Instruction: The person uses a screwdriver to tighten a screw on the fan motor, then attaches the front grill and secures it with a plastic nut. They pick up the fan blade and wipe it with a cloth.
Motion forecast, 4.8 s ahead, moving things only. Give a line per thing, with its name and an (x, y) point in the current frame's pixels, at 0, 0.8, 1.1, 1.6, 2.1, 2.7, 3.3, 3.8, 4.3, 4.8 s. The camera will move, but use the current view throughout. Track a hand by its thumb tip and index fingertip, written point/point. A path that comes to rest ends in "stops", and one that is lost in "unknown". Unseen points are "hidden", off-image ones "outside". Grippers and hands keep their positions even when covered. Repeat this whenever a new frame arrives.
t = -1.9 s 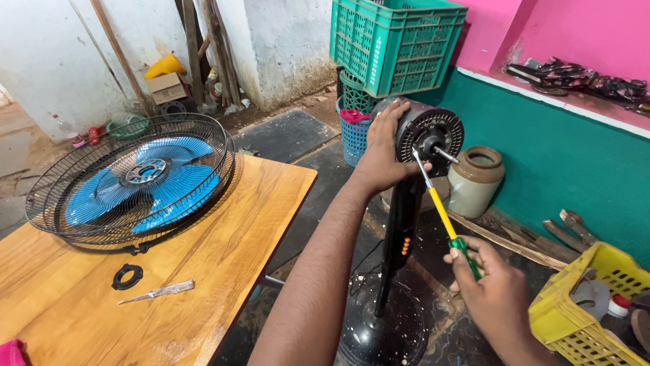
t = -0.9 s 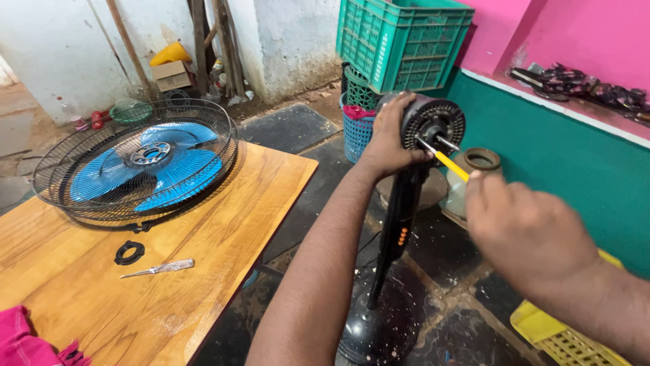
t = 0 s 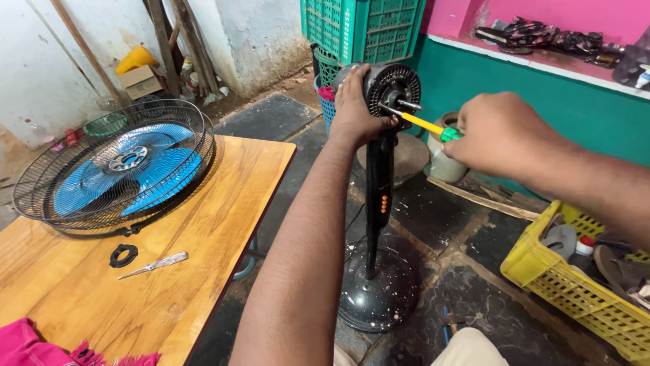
yellow and green screwdriver: (426, 125) (416, 120) (418, 123) (423, 121) (422, 118) (407, 127) (424, 120) (417, 119) (422, 119) (416, 119)
black pedestal fan stand with motor: (380, 173) (381, 173) (381, 173) (382, 174) (382, 174) (379, 177) (383, 177) (389, 181) (391, 186) (391, 190)
left hand: (394, 125)/(363, 64) (395, 126)/(363, 64) (395, 126)/(364, 64) (394, 127)/(363, 66) (393, 128)/(364, 66) (389, 127)/(364, 66) (405, 125)/(349, 110) (410, 125)/(360, 101) stops
right hand: (445, 147)/(464, 139) (444, 138)/(475, 153) (445, 141)/(465, 156) (442, 139)/(453, 110) (474, 145)/(468, 140) (420, 138)/(422, 152) (465, 150)/(455, 123) (456, 159)/(434, 122) (428, 135)/(431, 129) (424, 126)/(423, 136)

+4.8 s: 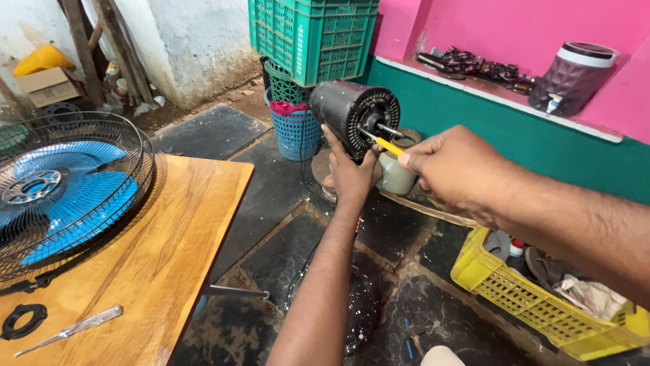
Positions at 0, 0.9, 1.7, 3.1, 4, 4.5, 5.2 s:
yellow and green screwdriver: (391, 148) (411, 182) (397, 238) (365, 214) hidden hidden hidden
black pedestal fan stand with motor: (360, 216) (357, 218) (357, 214) (357, 209) (343, 220) (344, 217) (338, 219)
left hand: (379, 150)/(321, 127) (383, 165)/(324, 132) (367, 166)/(339, 155) (386, 168)/(349, 143) (379, 152)/(334, 144) (373, 148)/(332, 146) (380, 158)/(329, 148)
right hand: (401, 156)/(398, 165) (428, 205)/(413, 195) (396, 256)/(392, 245) (345, 232)/(357, 221) (347, 237)/(351, 228) (346, 238)/(352, 229) (341, 240)/(349, 231)

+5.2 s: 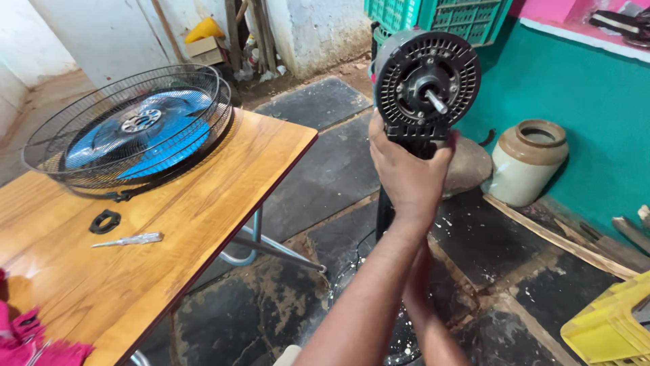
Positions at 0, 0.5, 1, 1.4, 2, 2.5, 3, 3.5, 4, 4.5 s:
yellow and green screwdriver: hidden (414, 224) (457, 201) (462, 165) (442, 166) stops
black pedestal fan stand with motor: (385, 208) (397, 199) (400, 196) (396, 196) (396, 193) (397, 194) (394, 195) (396, 195) (405, 198) (407, 204)
left hand: (453, 135)/(378, 111) (428, 146)/(415, 124) (371, 123)/(418, 132) (378, 132)/(420, 121) (387, 134)/(419, 128) (393, 134)/(415, 125) (392, 138)/(413, 125) (394, 137)/(413, 129) (390, 133)/(401, 131) (412, 148)/(396, 129)
right hand: (392, 236)/(407, 228) (387, 239)/(404, 230) (408, 214)/(433, 200) (412, 173)/(443, 153) (418, 160)/(427, 147) (418, 160)/(430, 146) (414, 161)/(429, 146) (415, 157)/(429, 143) (414, 156)/(423, 148) (422, 159)/(424, 152)

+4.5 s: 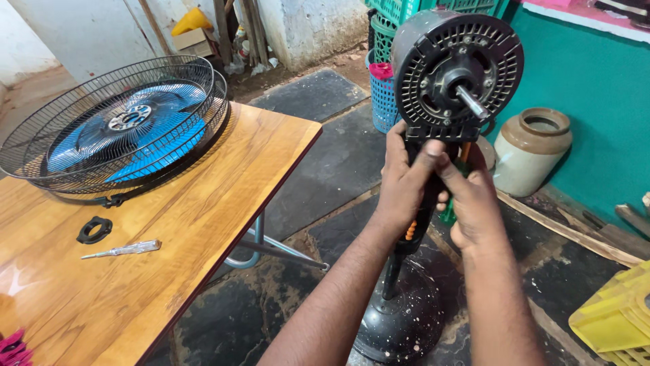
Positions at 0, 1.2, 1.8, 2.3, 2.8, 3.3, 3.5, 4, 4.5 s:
yellow and green screwdriver: (464, 160) (582, 152) (526, 160) (582, 164) (611, 185) (606, 189) (616, 186) (607, 186) (603, 179)
black pedestal fan stand with motor: (426, 205) (424, 213) (421, 222) (422, 219) (422, 221) (420, 226) (422, 226) (422, 226) (417, 231)
right hand: (442, 157)/(441, 149) (532, 173)/(572, 144) (539, 199)/(575, 186) (613, 225)/outside outside outside outside outside (643, 241)/outside

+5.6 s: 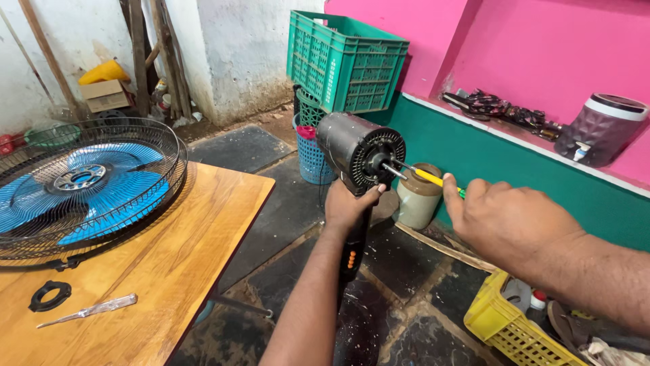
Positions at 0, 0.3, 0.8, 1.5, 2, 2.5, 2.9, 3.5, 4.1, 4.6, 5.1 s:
yellow and green screwdriver: (432, 179) (427, 176) (426, 172) (423, 172) (419, 218) (407, 213) (415, 216) (413, 216) (413, 208) (416, 213) (418, 215)
left hand: (384, 188)/(374, 186) (380, 187)/(369, 178) (373, 187)/(364, 180) (372, 189)/(365, 182) (372, 184)/(367, 172) (372, 189)/(364, 172) (377, 190)/(366, 170) (378, 190)/(364, 170) (380, 190)/(362, 173) stops
right hand: (491, 220)/(454, 176) (482, 215)/(453, 178) (442, 190)/(437, 186) (436, 179)/(434, 192) (433, 247)/(430, 223) (425, 245)/(422, 223) (430, 246)/(430, 220) (432, 248)/(430, 221) (423, 229)/(428, 221) (426, 212)/(414, 226) (430, 241)/(461, 254)

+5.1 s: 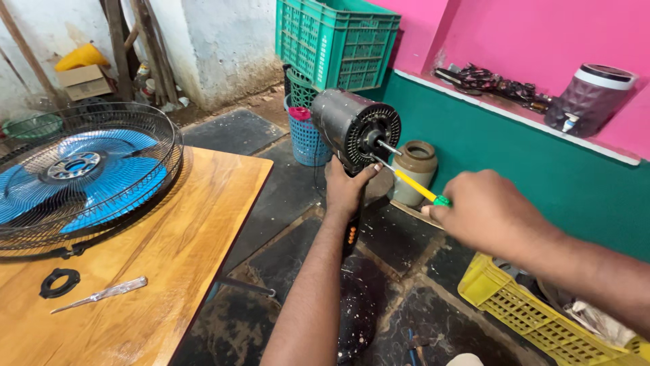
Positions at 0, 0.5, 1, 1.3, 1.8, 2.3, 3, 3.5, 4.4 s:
yellow and green screwdriver: (416, 186) (401, 175) (400, 171) (400, 173) (399, 176) (426, 206) (396, 184) (394, 182) (374, 155)
left hand: (378, 167)/(354, 147) (369, 164)/(345, 146) (369, 161)/(343, 144) (368, 161)/(344, 143) (369, 164)/(345, 146) (370, 165)/(345, 141) (359, 161)/(344, 148) (360, 160)/(344, 149) (367, 155)/(351, 151)
right hand: (429, 210)/(458, 221) (444, 207)/(431, 191) (417, 197)/(424, 194) (408, 193)/(412, 190) (401, 189)/(409, 187) (438, 237)/(434, 208) (407, 211)/(411, 188) (404, 203)/(406, 183) (381, 170)/(385, 170)

